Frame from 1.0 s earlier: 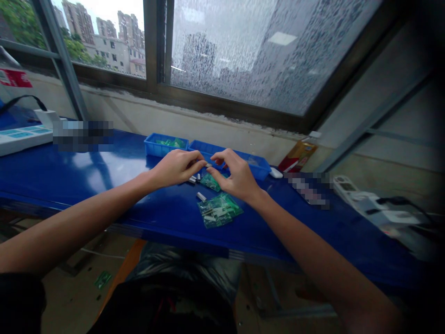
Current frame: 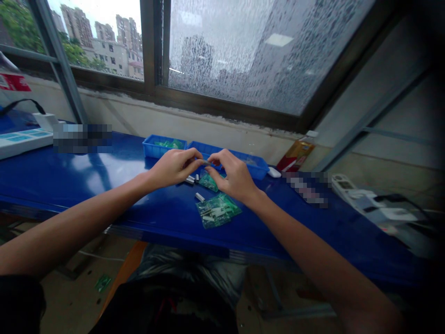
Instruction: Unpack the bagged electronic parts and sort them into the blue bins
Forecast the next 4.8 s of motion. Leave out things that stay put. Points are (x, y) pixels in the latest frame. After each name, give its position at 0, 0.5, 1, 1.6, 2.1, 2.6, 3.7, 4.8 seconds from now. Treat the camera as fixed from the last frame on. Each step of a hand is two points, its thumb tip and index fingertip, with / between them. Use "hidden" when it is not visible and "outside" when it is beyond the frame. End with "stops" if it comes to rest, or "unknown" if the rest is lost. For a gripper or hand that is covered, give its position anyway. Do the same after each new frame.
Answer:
small silver metal connector: (207, 163) (209, 163) (208, 163) (210, 162) (206, 160) (207, 164) (213, 150) hidden
small silver metal connector: hidden hidden hidden hidden hidden hidden (180, 181) (197, 176)
left hand: (201, 161)/(201, 162) (204, 165)/(205, 159) (202, 162)/(201, 163) (205, 168)/(206, 160) (200, 159)/(200, 160) (204, 166)/(204, 162) (176, 183)/(176, 180) (193, 174)/(192, 177)
right hand: (207, 168)/(207, 163) (213, 163)/(212, 168) (211, 166)/(211, 166) (214, 161)/(215, 167) (219, 161)/(220, 152) (209, 169)/(209, 167) (213, 152)/(216, 151) (197, 179)/(196, 174)

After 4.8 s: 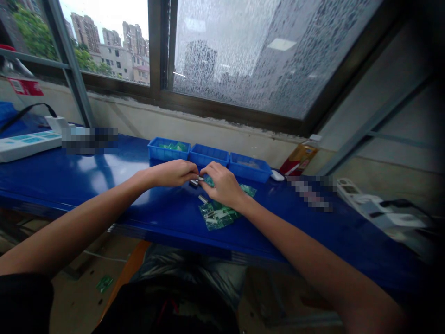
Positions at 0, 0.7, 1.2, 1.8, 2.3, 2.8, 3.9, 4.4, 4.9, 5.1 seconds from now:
small silver metal connector: (200, 178) (220, 154) (214, 161) (209, 176) (216, 173) (214, 170) (203, 158) stops
small bag of green circuit boards: (209, 182) (209, 182) (209, 182) (213, 185) (225, 187) (221, 189) (221, 189) hidden hidden hidden
left hand: (197, 176)/(196, 180) (198, 179)/(203, 173) (196, 182)/(201, 179) (187, 179)/(187, 180) (201, 178)/(203, 181) (196, 170)/(197, 176) (201, 157)/(200, 156) (200, 162)/(203, 159) (199, 158)/(196, 165) (199, 158)/(201, 160)
right hand: (201, 181)/(200, 177) (224, 160)/(222, 158) (219, 165)/(218, 163) (213, 177)/(212, 177) (221, 174)/(221, 177) (218, 171)/(217, 173) (205, 162)/(205, 157) (205, 161)/(204, 162) stops

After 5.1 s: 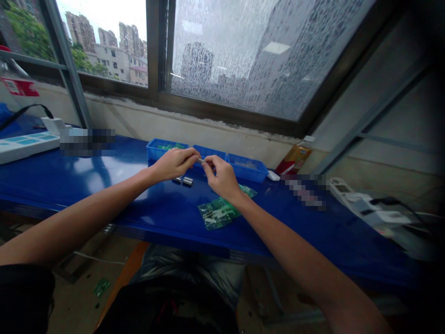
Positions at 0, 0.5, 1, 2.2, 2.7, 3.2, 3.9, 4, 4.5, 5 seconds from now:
small silver metal connector: (201, 161) (200, 161) (201, 161) (201, 161) (203, 162) (201, 162) (200, 162) (201, 163) (200, 161) (211, 157)
left hand: (197, 159)/(199, 161) (197, 160)/(196, 164) (196, 157)/(194, 166) (196, 159)/(196, 166) (200, 165)/(202, 163) (200, 162)/(196, 167) (197, 162)/(197, 162) (196, 161)/(195, 164) (198, 163)/(200, 160) (186, 171)/(186, 172)
right hand: (202, 164)/(202, 164) (201, 168)/(201, 161) (203, 164)/(202, 165) (204, 164)/(203, 165) (206, 161)/(206, 169) (200, 166)/(200, 162) (201, 166)/(201, 164) (199, 168)/(201, 161) (202, 164)/(202, 166) (212, 160)/(212, 161)

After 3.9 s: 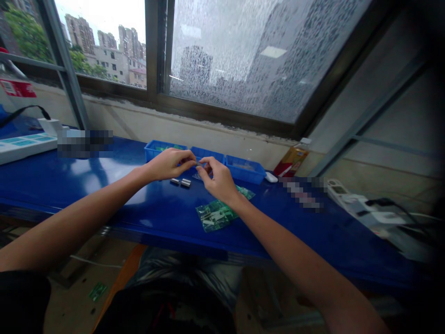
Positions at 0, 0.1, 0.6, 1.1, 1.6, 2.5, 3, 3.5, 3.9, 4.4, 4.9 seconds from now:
small silver metal connector: (198, 163) (198, 164) (198, 162) (208, 159) hidden hidden hidden hidden hidden hidden hidden
small silver metal connector: (175, 182) (175, 182) (175, 182) (175, 182) (176, 180) (197, 168) stops
left hand: (194, 164)/(195, 164) (194, 163)/(193, 165) (195, 165)/(198, 162) (183, 173)/(184, 173) (177, 179)/(178, 181) (192, 167)/(201, 162) (193, 166)/(197, 165) (194, 164)/(190, 171) (194, 167)/(196, 165) (194, 167)/(199, 162) (194, 163)/(192, 168)
right hand: (198, 167)/(199, 166) (197, 170)/(198, 163) (200, 165)/(200, 167) (210, 161)/(210, 162) (218, 160)/(221, 163) (195, 173)/(197, 170) (199, 166)/(198, 172) (197, 170)/(197, 169) stops

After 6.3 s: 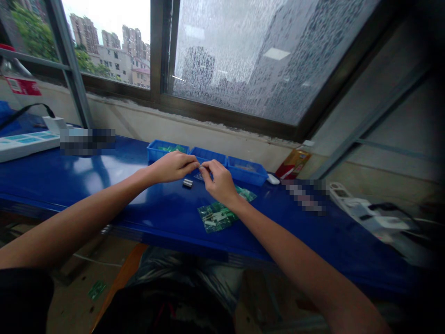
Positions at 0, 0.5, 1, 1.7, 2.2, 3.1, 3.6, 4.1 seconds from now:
left hand: (198, 166)/(196, 170) (198, 165)/(198, 168) (199, 167)/(201, 164) (199, 164)/(197, 169) (199, 164)/(199, 165) (198, 166)/(192, 173) (199, 168)/(200, 166) (200, 169)/(206, 160)

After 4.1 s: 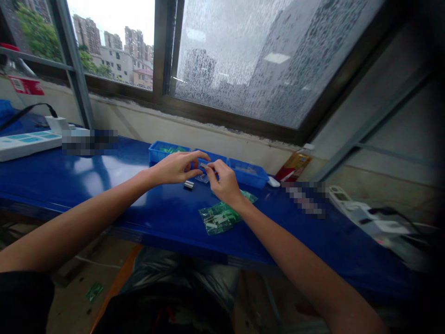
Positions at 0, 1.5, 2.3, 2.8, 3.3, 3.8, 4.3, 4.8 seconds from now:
left hand: (202, 171)/(207, 162) (203, 164)/(198, 169) (201, 164)/(199, 169) (201, 168)/(201, 170) (202, 168)/(201, 168) (202, 166)/(202, 165) (201, 163)/(199, 166) (202, 169)/(203, 163)
right hand: (206, 168)/(204, 171) (205, 169)/(203, 169) (204, 172)/(204, 166) (204, 170)/(204, 169) (204, 170)/(205, 166) (205, 169)/(204, 167) (203, 171)/(206, 161) (207, 168)/(205, 167)

